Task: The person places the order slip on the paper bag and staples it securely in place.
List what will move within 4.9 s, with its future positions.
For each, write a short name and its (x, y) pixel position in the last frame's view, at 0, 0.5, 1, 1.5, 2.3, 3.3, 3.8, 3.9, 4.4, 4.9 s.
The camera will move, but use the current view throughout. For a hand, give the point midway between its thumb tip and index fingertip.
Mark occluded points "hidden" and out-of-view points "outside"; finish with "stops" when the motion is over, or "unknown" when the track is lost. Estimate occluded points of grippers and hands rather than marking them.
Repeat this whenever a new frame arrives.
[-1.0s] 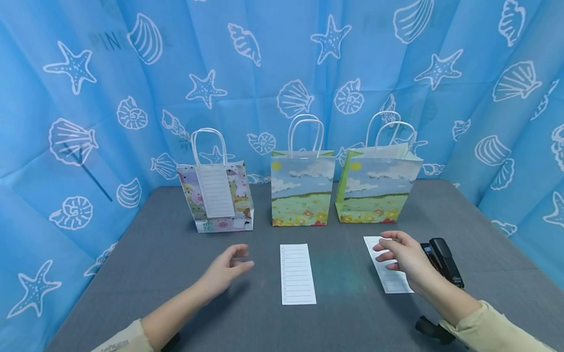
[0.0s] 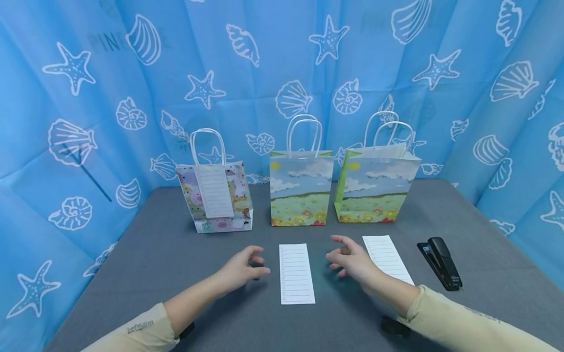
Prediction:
white order slip: (296, 274) (296, 274) (296, 274) (296, 274) (296, 273) (299, 253) (297, 233) (297, 232) (300, 224) (302, 212)
left hand: (272, 260) (279, 256) (284, 253) (288, 254) (289, 256) (291, 234) (290, 219) (290, 218) (292, 209) (293, 198)
right hand: (335, 247) (320, 249) (310, 247) (308, 252) (309, 256) (314, 231) (312, 216) (312, 214) (315, 204) (316, 192)

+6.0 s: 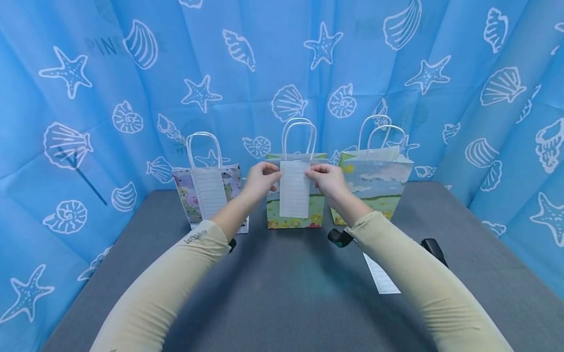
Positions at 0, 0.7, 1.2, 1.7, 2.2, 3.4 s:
left hand: (285, 171) (293, 159) (292, 165) (292, 168) stops
right hand: (311, 171) (312, 169) (317, 161) (311, 167) (311, 168) (324, 166)

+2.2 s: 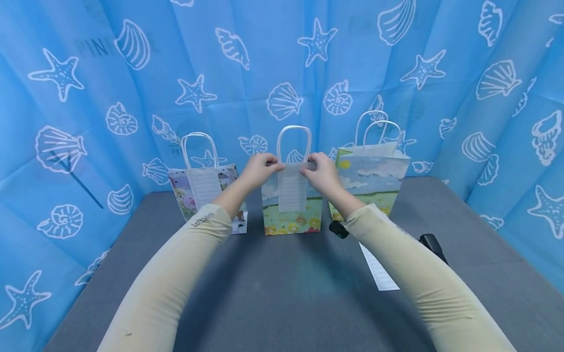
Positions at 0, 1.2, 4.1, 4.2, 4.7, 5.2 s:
black stapler: (432, 244) (432, 244) hidden (414, 228) (385, 211) (367, 201)
right hand: (308, 166) (321, 164) unknown

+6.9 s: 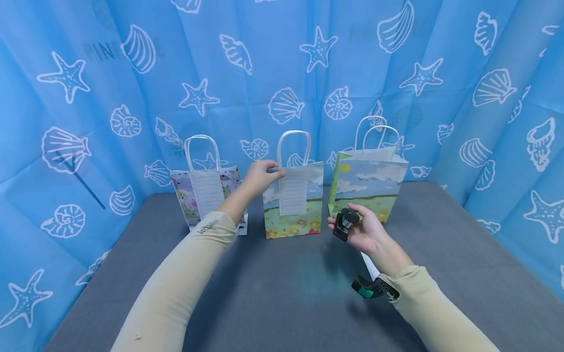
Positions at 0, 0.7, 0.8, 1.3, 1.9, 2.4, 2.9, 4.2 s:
black stapler: (346, 223) (341, 225) (339, 224) (330, 216) (322, 197) (311, 148) (301, 153) (298, 154)
right hand: (355, 211) (345, 211) (344, 209) (336, 202) (331, 180) (312, 150) (304, 155) (300, 156)

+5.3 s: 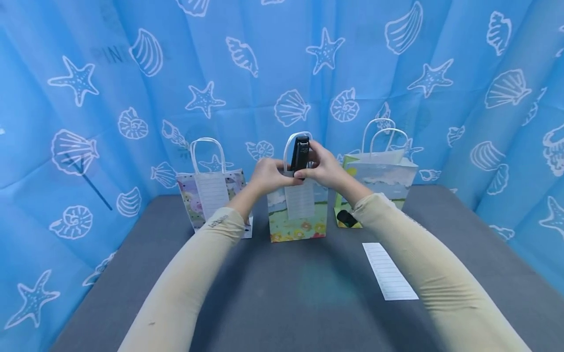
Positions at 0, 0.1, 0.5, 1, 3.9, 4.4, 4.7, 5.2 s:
black stapler: (300, 156) (301, 156) (309, 150) (335, 149) (470, 278) (469, 272) (466, 261) (466, 261)
left hand: (304, 178) (303, 176) (292, 177) (291, 167) (298, 233) (300, 236) (302, 238) (314, 242)
right hand: (301, 157) (301, 156) (311, 150) (340, 145) (494, 289) unknown

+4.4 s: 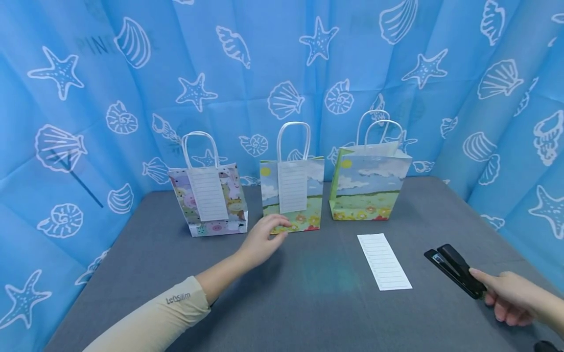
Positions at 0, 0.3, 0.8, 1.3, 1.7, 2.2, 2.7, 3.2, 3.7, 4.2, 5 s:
white order slip: (383, 261) (383, 261) (383, 261) (383, 261) (383, 261) (383, 261) (384, 260) (384, 261) (383, 259) (375, 256) (374, 225)
left hand: (295, 230) (297, 233) (310, 236) (332, 249) (347, 254) (363, 248) (368, 245) (364, 248) (356, 240) (363, 236) (367, 212)

